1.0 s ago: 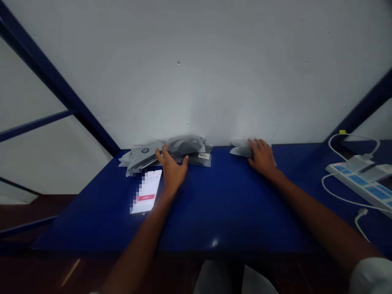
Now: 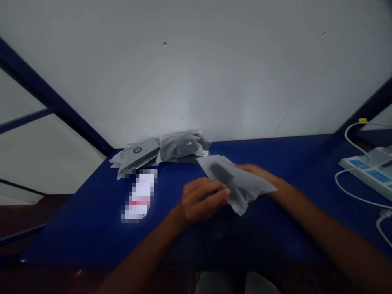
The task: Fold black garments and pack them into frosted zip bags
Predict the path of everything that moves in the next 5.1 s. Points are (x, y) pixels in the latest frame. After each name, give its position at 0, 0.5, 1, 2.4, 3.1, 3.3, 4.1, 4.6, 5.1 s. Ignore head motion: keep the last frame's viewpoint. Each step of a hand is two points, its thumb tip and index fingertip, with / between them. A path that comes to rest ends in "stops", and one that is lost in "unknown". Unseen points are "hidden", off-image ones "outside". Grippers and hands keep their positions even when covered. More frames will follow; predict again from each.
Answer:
frosted zip bag: (236, 181) (207, 176) (199, 173) (223, 166) (227, 165) (238, 161) (213, 178) (235, 227) (235, 227)
black garment: (228, 176) (206, 176) (199, 173) (226, 164) (230, 165) (238, 161) (270, 159) (224, 185) (232, 195)
left hand: (228, 199)/(230, 194) (216, 190)/(226, 186) (222, 187)/(227, 181) (205, 172)/(207, 168) (215, 179)/(213, 169) (208, 165)/(204, 156) (201, 165)/(200, 174) (198, 160)/(202, 166) (220, 191)/(216, 174)
right hand: (227, 166)/(225, 172) (237, 189)/(234, 181) (233, 182)/(226, 185) (245, 171)/(247, 165) (235, 172)/(228, 164) (239, 159)/(236, 155) (270, 144)/(271, 149) (244, 186)/(225, 185) (239, 184)/(232, 177)

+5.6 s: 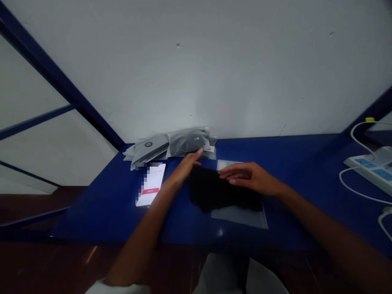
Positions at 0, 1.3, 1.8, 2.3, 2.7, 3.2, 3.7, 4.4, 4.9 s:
frosted zip bag: (241, 212) (241, 212) (241, 212) (241, 212) (241, 212) (241, 212) (241, 212) (237, 181) (237, 182)
black garment: (224, 189) (234, 187) (232, 188) (242, 186) (245, 187) (241, 182) (238, 179) (270, 140) (268, 141)
left hand: (202, 155)/(201, 157) (204, 177)/(200, 161) (209, 163)/(206, 159) (235, 177)/(233, 166) (240, 191)/(248, 187) (236, 179)/(226, 168) (236, 175)/(228, 169) (265, 225)/(264, 211) (256, 213)/(256, 209)
right hand: (230, 186)/(218, 174) (264, 158)/(259, 159) (241, 201)/(226, 192) (247, 178)/(242, 177) (239, 174)/(242, 169) (240, 173)/(245, 167) (233, 171)/(236, 150) (267, 139)/(296, 118) (263, 143)/(289, 121)

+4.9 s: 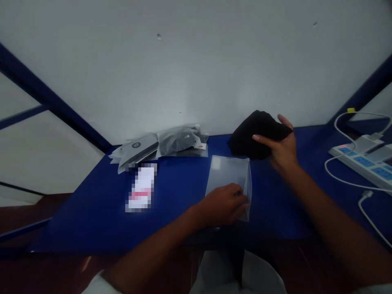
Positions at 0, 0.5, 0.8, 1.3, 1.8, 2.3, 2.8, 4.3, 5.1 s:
frosted zip bag: (229, 179) (237, 171) (237, 167) (233, 156) (227, 154) (218, 153) (213, 156) (230, 153) (235, 159)
black garment: (257, 136) (268, 140) (272, 142) (234, 183) (225, 173) (227, 169) (227, 174) (228, 155) (231, 158)
left hand: (248, 208)/(248, 203) (228, 194)/(235, 195) (218, 173)/(222, 164) (219, 172)/(222, 156) (212, 172)/(221, 154) (213, 174)/(227, 155) (219, 178)/(236, 160) (233, 174)/(230, 185) (231, 178)/(224, 161)
right hand: (253, 138)/(277, 115) (259, 138)/(280, 114) (276, 133)/(279, 121) (245, 184)/(229, 182) (234, 168)/(221, 162) (233, 167)/(218, 161) (230, 171)/(221, 172) (225, 161)/(224, 156) (231, 159)/(231, 154)

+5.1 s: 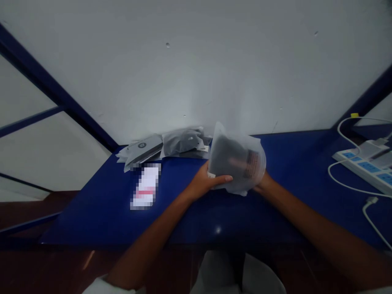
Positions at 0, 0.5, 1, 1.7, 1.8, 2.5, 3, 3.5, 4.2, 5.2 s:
frosted zip bag: (237, 160) (224, 166) (223, 173) (233, 167) (231, 169) (228, 178) (227, 172) (218, 164) (252, 141) (256, 136)
frosted zip bag with white label: (183, 141) (183, 141) (183, 141) (183, 141) (183, 141) (183, 141) (183, 141) (183, 141) (183, 140) (209, 140)
black garment: (233, 159) (224, 165) (231, 171) (235, 167) (233, 169) (230, 172) (227, 174) (218, 166) (253, 139) (257, 135)
black garment with white logo: (183, 143) (183, 143) (183, 143) (183, 143) (183, 143) (183, 143) (183, 143) (183, 143) (183, 142) (209, 142)
left hand: (232, 178)/(226, 163) (219, 168)/(219, 167) unknown
right hand: (233, 160)/(233, 156) (246, 151)/(246, 148) (233, 179)/(231, 154) (235, 165)/(232, 155) (236, 166)/(234, 159) (224, 172)/(220, 171) (234, 165)/(235, 165) (250, 157)/(251, 153) (273, 151)/(265, 145) (251, 145)/(253, 126)

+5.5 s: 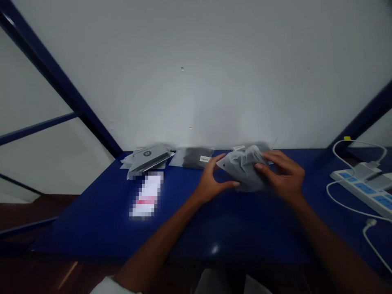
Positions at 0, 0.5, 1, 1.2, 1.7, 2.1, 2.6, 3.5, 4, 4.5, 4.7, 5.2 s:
frosted zip bag with white label: (245, 167) (239, 176) (236, 171) (232, 168) (231, 167) (226, 166) (226, 174) (231, 166) (230, 169) (197, 160) (207, 168) (196, 165)
black garment with white logo: (246, 169) (238, 179) (234, 172) (232, 170) (230, 168) (227, 165) (225, 174) (233, 167) (240, 167) (282, 149) (256, 156) (236, 196)
left hand: (239, 184)/(229, 158) (233, 175)/(235, 170) (228, 181)/(238, 178) (223, 181)/(234, 182) (215, 170)/(218, 174) (198, 161)/(198, 165) (213, 172)/(209, 174) (219, 171)/(212, 151) (210, 159)/(209, 169) (185, 155)/(179, 158) (200, 153)/(197, 155) (227, 194)/(226, 178)
right hand: (254, 166)/(255, 158) (244, 179)/(242, 165) (238, 182)/(234, 179) (234, 184)/(232, 183) (237, 178)/(237, 181) (255, 168)/(253, 169) (243, 174)/(242, 172) (239, 174)/(237, 164) (249, 162)/(246, 164) (288, 149)/(279, 145) (255, 168)/(264, 151) (234, 190)/(230, 165)

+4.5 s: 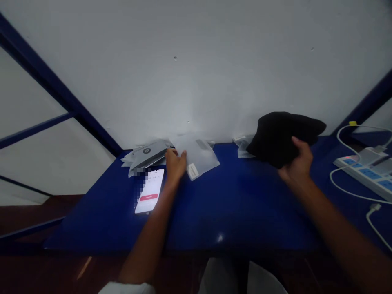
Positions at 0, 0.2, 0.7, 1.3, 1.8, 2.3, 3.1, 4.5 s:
frosted zip bag with white label: (196, 154) (206, 161) (195, 159) stops
black garment with white logo: (284, 138) (256, 146) (238, 187) (228, 188) (233, 179) (252, 187) (248, 185) (261, 178)
left hand: (184, 150)/(178, 153) (199, 147)/(197, 149) (229, 187)/(227, 171) (214, 169)/(216, 166) (227, 180)/(236, 162) (240, 185)/(225, 184) (209, 178)/(206, 169) (239, 191)/(244, 177)
right hand: (290, 137)/(280, 134) (256, 159)/(265, 140) (236, 182)/(230, 157) (247, 213)/(226, 164) (247, 172)/(231, 155) (253, 155)/(255, 150) (280, 159)/(283, 165) (273, 166)/(268, 160)

